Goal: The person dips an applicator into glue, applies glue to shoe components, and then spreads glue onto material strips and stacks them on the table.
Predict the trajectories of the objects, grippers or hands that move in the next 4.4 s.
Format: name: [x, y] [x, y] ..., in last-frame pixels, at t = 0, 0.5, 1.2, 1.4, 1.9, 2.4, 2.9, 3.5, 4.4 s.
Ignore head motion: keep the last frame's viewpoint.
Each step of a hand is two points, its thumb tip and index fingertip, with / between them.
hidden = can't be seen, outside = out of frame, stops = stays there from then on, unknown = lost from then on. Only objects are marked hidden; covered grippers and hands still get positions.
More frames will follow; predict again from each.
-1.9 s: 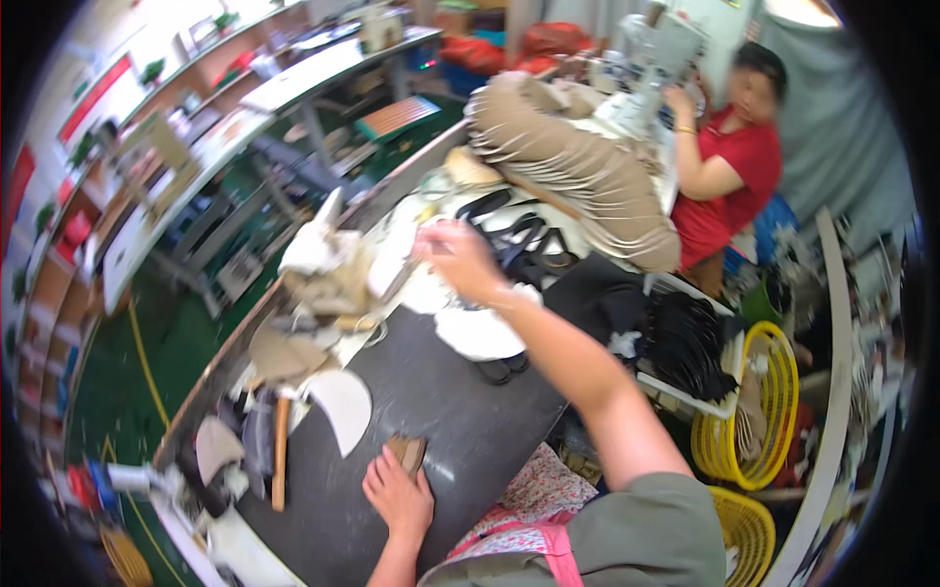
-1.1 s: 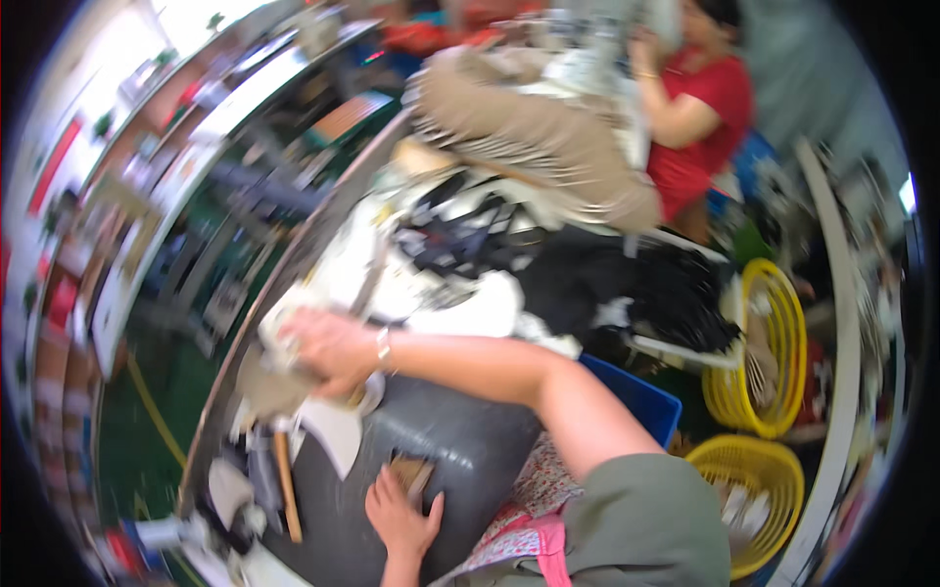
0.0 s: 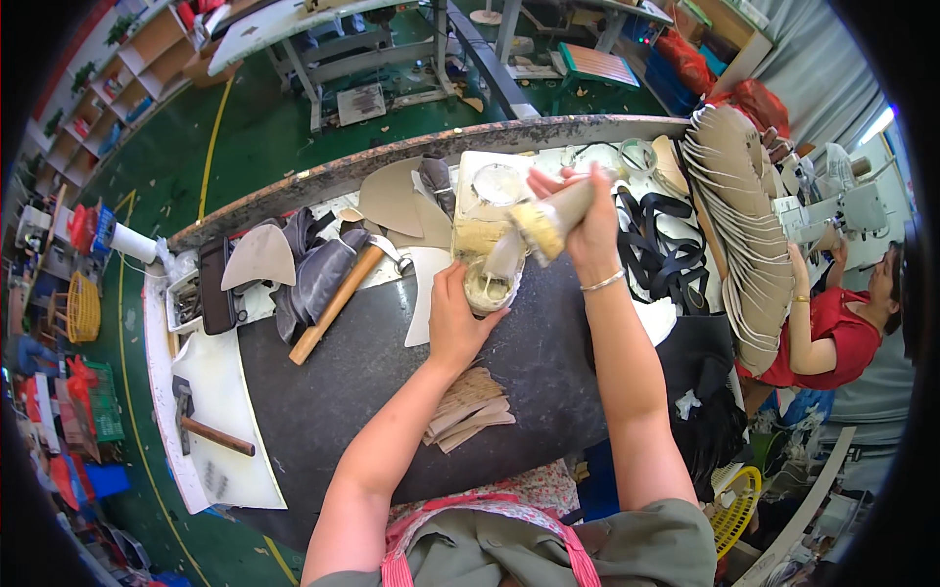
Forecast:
cone-shaped glue pot cover: [555, 217] [552, 187] [548, 154] stops
white glue brush with black bristles: [504, 257] [504, 257] [542, 257] [578, 237] [607, 335] [592, 359] [615, 416] [638, 440] [657, 484]
curved tan scrap piece: [260, 257] [260, 257] [260, 257] [260, 257] [260, 257] [362, 278] [570, 396] [599, 464] [605, 511]
left hand: [504, 311]/[464, 266] [510, 313]/[469, 272] [461, 386]/[434, 361] [453, 340]/[424, 318] [335, 274]/[316, 270] [353, 295]/[342, 285] [563, 429]/[560, 414] [607, 447]/[590, 442] [619, 504]/[606, 505]
right hand: [597, 163]/[569, 174] [548, 121]/[567, 133] [552, 239]/[564, 242] [590, 222]/[595, 226] [634, 302]/[619, 318] [618, 353]/[608, 350] [603, 405]/[603, 404] [637, 432]/[626, 440] [660, 474]/[650, 482]

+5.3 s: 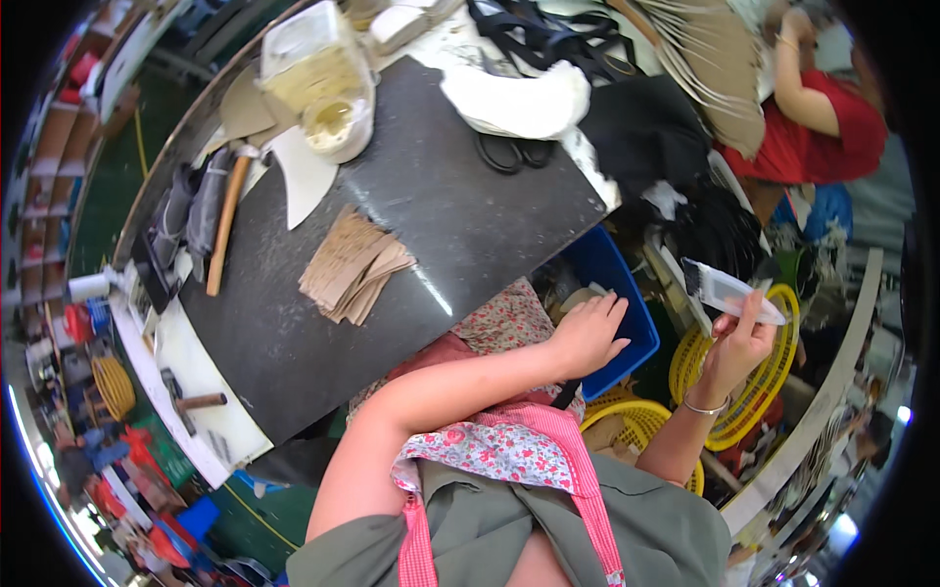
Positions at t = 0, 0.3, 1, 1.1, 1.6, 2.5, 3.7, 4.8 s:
white glue brush with black bristles: [730, 293] [656, 215] [304, 112] [309, 116] [380, 95] [379, 185] [423, 286] [412, 201]
stack of tan material strips: [354, 266] [350, 258] [341, 259] [338, 258] [335, 260] [342, 253] [288, 241] [288, 241]
tan material strip: hidden hidden hidden hidden hidden hidden [341, 286] [348, 319]
left hand: [621, 343]/[613, 295] [398, 289]/[380, 270] [371, 289]/[365, 280] [366, 292]/[362, 276] [355, 296]/[346, 282] [342, 226]/[297, 198] [391, 321]/[384, 296] [399, 330]/[386, 304]
right hand: [747, 292]/[741, 299] [687, 207]/[675, 211] [301, 122]/[320, 111] [307, 123]/[326, 111] [371, 77]/[388, 88] [398, 234]/[371, 230] [413, 299]/[411, 277] [391, 200]/[401, 185]

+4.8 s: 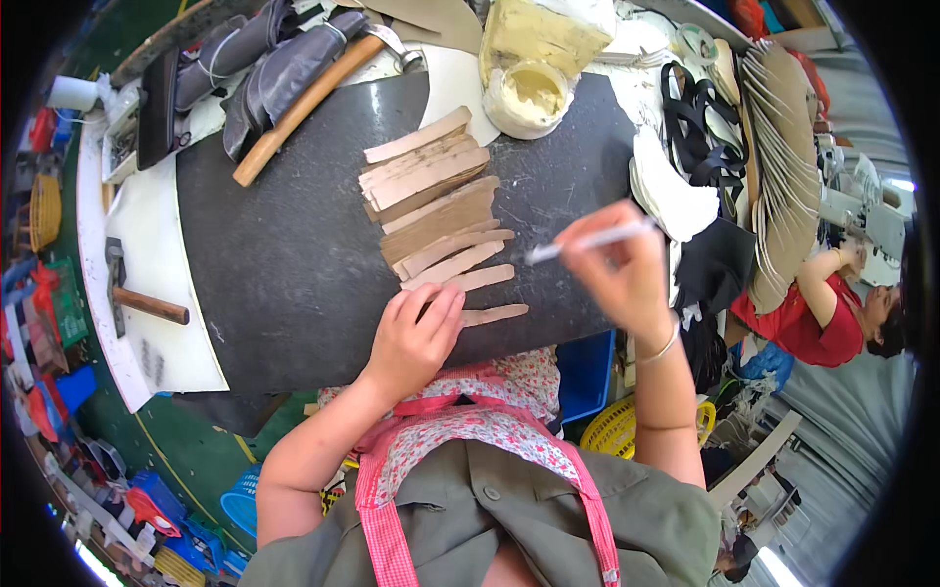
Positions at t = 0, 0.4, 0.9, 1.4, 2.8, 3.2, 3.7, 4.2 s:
white glue brush with black bristles: [590, 241] [514, 319] [574, 312] [598, 264] [603, 236] [675, 100] [653, 103] [635, 92]
tan material strip: [470, 280] [461, 284] [471, 305] stops
left hand: [450, 325]/[458, 296] [450, 326]/[457, 294] [447, 341]/[455, 321] [448, 324]/[453, 304] [468, 303]/[467, 288] [459, 272]/[458, 257] [521, 30]/outside [543, 23]/outside
right hand: [569, 224]/[585, 217] [491, 323]/[514, 310] [559, 331]/[592, 316] [631, 242]/[612, 252] [619, 205]/[621, 214] [662, 76]/[668, 91] [640, 89]/[645, 99] [615, 74]/[632, 85]

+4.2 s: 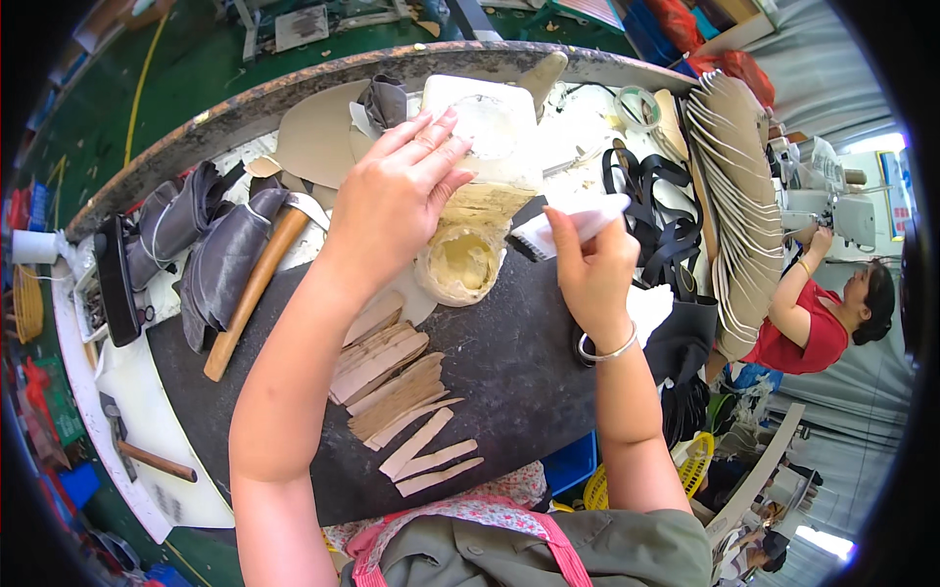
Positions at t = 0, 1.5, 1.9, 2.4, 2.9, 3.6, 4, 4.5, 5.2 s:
white glue brush with black bristles: [570, 225] [542, 399] [503, 450] [460, 481] [461, 242] [505, 438] [513, 433] [489, 458] [489, 436]
tan material strip: [416, 442] [434, 431] [431, 437] [431, 435] [434, 455] stops
tan material strip: hidden [422, 403] [422, 403] [422, 403] [431, 401] [437, 414] [439, 416] [426, 425] [426, 448]
left hand: [461, 173]/[468, 135] [427, 448]/[428, 430] [412, 460]/[418, 441] [412, 456]/[415, 439] [410, 441]/[414, 416] [416, 448]/[431, 414] [416, 448]/[436, 410] [410, 451]/[415, 425] [413, 445]/[414, 415]
right hand: [546, 211]/[566, 215] [519, 403]/[537, 387] [474, 452]/[494, 445] [450, 483]/[460, 476] [462, 244]/[479, 247] [482, 437]/[503, 429] [489, 428]/[503, 423] [467, 454]/[485, 450] [465, 429]/[486, 425]

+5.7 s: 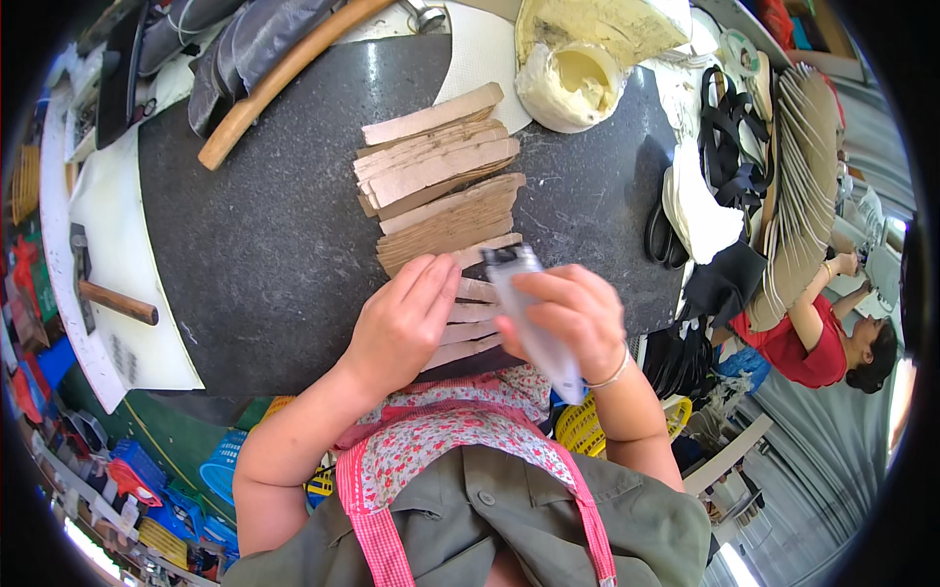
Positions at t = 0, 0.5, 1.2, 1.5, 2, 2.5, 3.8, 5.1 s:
white glue brush with black bristles: [532, 320] [676, 255] [684, 211] [685, 221] [665, 220] [672, 314] [659, 293] [611, 336]
tan material strip: [467, 349] [467, 349] [456, 343] [288, 324] stops
tan material strip: [468, 332] [468, 332] [443, 322] [272, 313] [263, 314] [262, 298] [266, 335] [266, 335]
tan material strip: [473, 291] [473, 291] [447, 307] [254, 293] [252, 305] [246, 286] [249, 296] [249, 296]
tan material strip: [474, 254] [473, 271] [423, 279] [232, 285] [230, 285] [231, 286] [229, 303] [229, 303]
small bunch of tan strips: hidden hidden [455, 227] [455, 227] [455, 227] [455, 227] [461, 220] [474, 276]
left hand: [437, 306]/[453, 267] [455, 339]/[453, 295] [416, 349]/[422, 316] [280, 339]/[253, 303] [269, 330]/[231, 298] [253, 318]/[248, 308] [420, 263]/[407, 221] [471, 334]/[485, 306]
right hand: [497, 313]/[534, 307] [640, 231]/[684, 235] [729, 198]/[703, 201] [724, 208]/[701, 209] [708, 206]/[686, 210] [690, 361]/[705, 312] [671, 343]/[693, 299] [576, 329]/[611, 321]

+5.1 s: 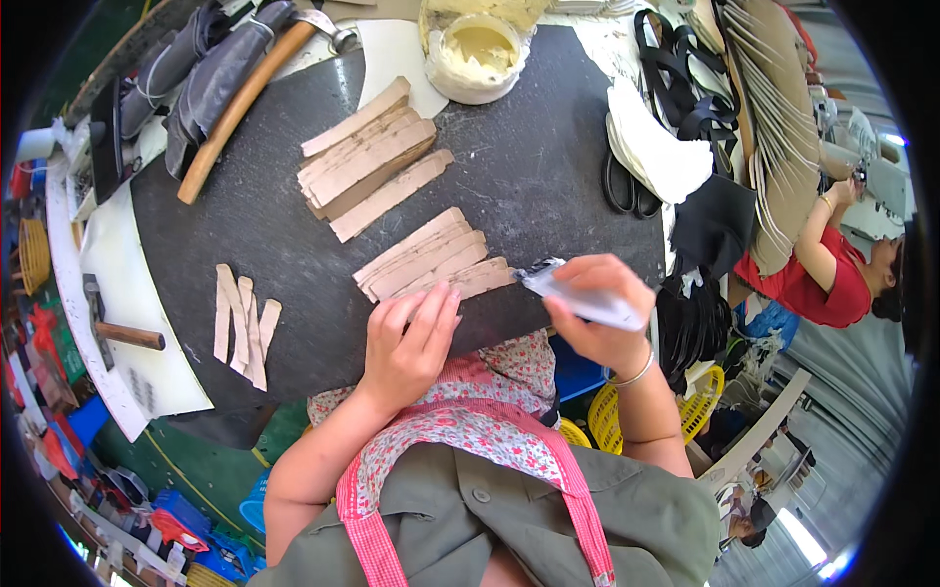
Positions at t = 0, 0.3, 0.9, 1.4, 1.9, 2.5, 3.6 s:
white glue brush with black bristles: [580, 295] [563, 308] [549, 356] [542, 339] [577, 294] [595, 52] [496, 356]
tan material strip: [473, 283] [473, 285] [475, 298] [471, 310] [471, 310] [466, 312] [263, 295]
tan material strip: hidden hidden [468, 279] [471, 285] [466, 281] [484, 299] [292, 293]
left hand: [448, 322]/[452, 290] [439, 320]/[455, 290] [438, 332]/[444, 305] [444, 322]/[447, 302] [442, 317]/[443, 301] [428, 319]/[422, 307] [433, 321]/[437, 294]
right hand: [544, 295]/[576, 278] [527, 307]/[555, 295] [516, 353]/[544, 340] [510, 334]/[537, 322] [517, 283]/[557, 266] [582, 41]/[591, 54] [474, 362]/[495, 348]

